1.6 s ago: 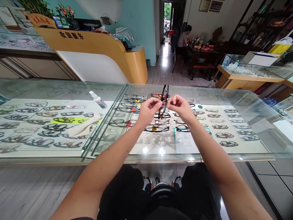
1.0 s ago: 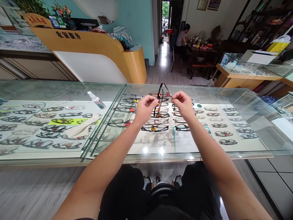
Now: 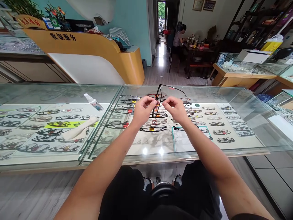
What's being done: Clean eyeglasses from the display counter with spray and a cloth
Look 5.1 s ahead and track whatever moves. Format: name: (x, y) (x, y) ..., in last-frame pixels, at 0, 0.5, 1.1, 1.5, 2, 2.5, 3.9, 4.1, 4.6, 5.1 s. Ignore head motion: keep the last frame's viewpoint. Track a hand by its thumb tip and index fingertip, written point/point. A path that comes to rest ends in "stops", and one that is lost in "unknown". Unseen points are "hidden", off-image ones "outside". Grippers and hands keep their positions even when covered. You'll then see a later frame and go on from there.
black-framed eyeglasses with red tag: (157, 101) (160, 103) (143, 92) (141, 91) (156, 99) (157, 100) (162, 99) stops
small spray bottle: (93, 103) (93, 103) (93, 103) (93, 103) (93, 103) (93, 103) (93, 103) (93, 103) (93, 103) (120, 95)
left hand: (158, 101)/(156, 103) (162, 104)/(158, 105) (145, 93)/(142, 95) (143, 92)/(140, 94) (158, 101)/(155, 101) (159, 103)/(157, 103) (103, 91)/(95, 86) (93, 99)/(71, 92) (104, 104)/(95, 102) (110, 81)/(121, 93)
right hand: (163, 104)/(165, 107) (165, 103)/(165, 105) (169, 97)/(169, 98) (174, 96)/(173, 97) (162, 104)/(162, 109) (156, 108)/(157, 103) (159, 103)/(161, 100) (160, 102)/(162, 100) (162, 101)/(163, 101) (161, 101)/(162, 103)

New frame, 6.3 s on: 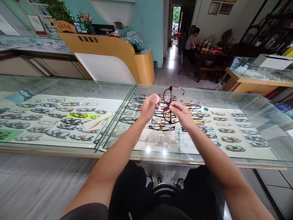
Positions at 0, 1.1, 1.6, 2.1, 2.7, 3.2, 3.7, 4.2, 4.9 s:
black-framed eyeglasses with red tag: (169, 105) (177, 98) (177, 99) (177, 100) (178, 100) (177, 101) (181, 98) (182, 99) (174, 106)
small spray bottle: (157, 101) (111, 86) hidden hidden (110, 99) stops
beige cleaning cloth: (98, 120) (98, 120) (98, 120) (98, 120) (98, 120) (94, 119) (146, 101) (167, 104) (164, 104)
left hand: (156, 93)/(159, 104) (119, 85)/(114, 85) unknown
right hand: (169, 106)/(169, 110) (178, 98)/(174, 101) (177, 99)/(176, 103) (177, 99)/(175, 103) (178, 99)/(176, 102) (177, 100)/(175, 103) (182, 98)/(181, 103) (183, 98)/(182, 104) (174, 105)/(173, 110)

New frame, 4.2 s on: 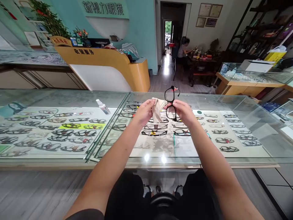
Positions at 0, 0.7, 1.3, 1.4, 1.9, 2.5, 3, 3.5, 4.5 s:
black-framed eyeglasses with red tag: (171, 103) (164, 110) (162, 112) (162, 112) (163, 111) (162, 112) (162, 111) (161, 112) (159, 113)
beige cleaning cloth: (158, 109) (154, 110) stops
left hand: (157, 100)/(156, 103) (155, 99)/(156, 103) (155, 101)/(157, 104) (156, 102)/(158, 105) (158, 107)/(160, 106) (159, 106)/(160, 109) (162, 108)/(161, 104) (162, 108)/(159, 110) (160, 104)/(160, 106)
right hand: (172, 103)/(172, 108) (164, 110)/(164, 114) (161, 112)/(161, 117) (161, 111)/(161, 117) (162, 111)/(160, 116) (161, 111)/(160, 116) (161, 110)/(161, 116) (161, 111)/(159, 116) (159, 112)/(157, 119)

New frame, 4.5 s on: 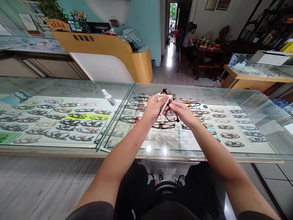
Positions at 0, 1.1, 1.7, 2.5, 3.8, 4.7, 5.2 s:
beige cleaning cloth: (164, 104) (163, 106) (163, 105) (164, 101) (162, 104) (165, 100) (158, 109)
left hand: (171, 95)/(169, 98) (168, 95)/(165, 97) (170, 97)/(166, 96) (172, 99)/(163, 90) (169, 96)/(167, 93) (164, 90)/(169, 92) (163, 92)/(165, 100)
right hand: (168, 104)/(165, 111) (168, 104)/(166, 111) (168, 104)/(166, 111) (170, 102)/(167, 110) (170, 101)/(170, 110) (173, 99)/(170, 108) (175, 108)/(175, 109)

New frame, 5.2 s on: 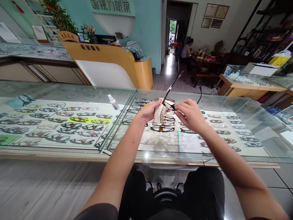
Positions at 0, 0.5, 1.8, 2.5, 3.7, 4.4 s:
black-framed eyeglasses with red tag: (173, 107) (175, 116) (173, 104) (172, 101) (174, 103) (174, 104)
beige cleaning cloth: (160, 112) (160, 123) (168, 115) (167, 113) (168, 113) (168, 117)
left hand: (164, 97)/(166, 105) (170, 111)/(169, 120) (178, 109)/(175, 107) (175, 105)/(173, 103) (177, 104)/(173, 108) (177, 107)/(175, 110)
right hand: (175, 111)/(175, 113) (181, 117)/(179, 123) (173, 104)/(173, 108) (175, 103)/(170, 103) (175, 103)/(172, 105) (176, 103)/(174, 107)

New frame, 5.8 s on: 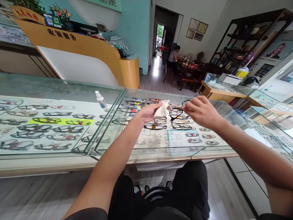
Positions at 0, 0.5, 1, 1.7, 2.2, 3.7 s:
black-framed eyeglasses with red tag: (182, 109) (177, 110) (176, 109) (176, 106) (175, 107) (169, 97)
beige cleaning cloth: (163, 110) (164, 112) (166, 113) (164, 113) (163, 115) (171, 107)
left hand: (163, 103)/(166, 105) (167, 106)/(169, 109) (169, 110)/(169, 114) (171, 109)/(171, 113) (172, 110)/(165, 116) (169, 104)/(164, 105)
right hand: (186, 110)/(183, 111) (182, 112)/(180, 113) (180, 111)/(179, 112) (180, 109)/(177, 110) (179, 110)/(175, 110) (176, 110)/(175, 107)

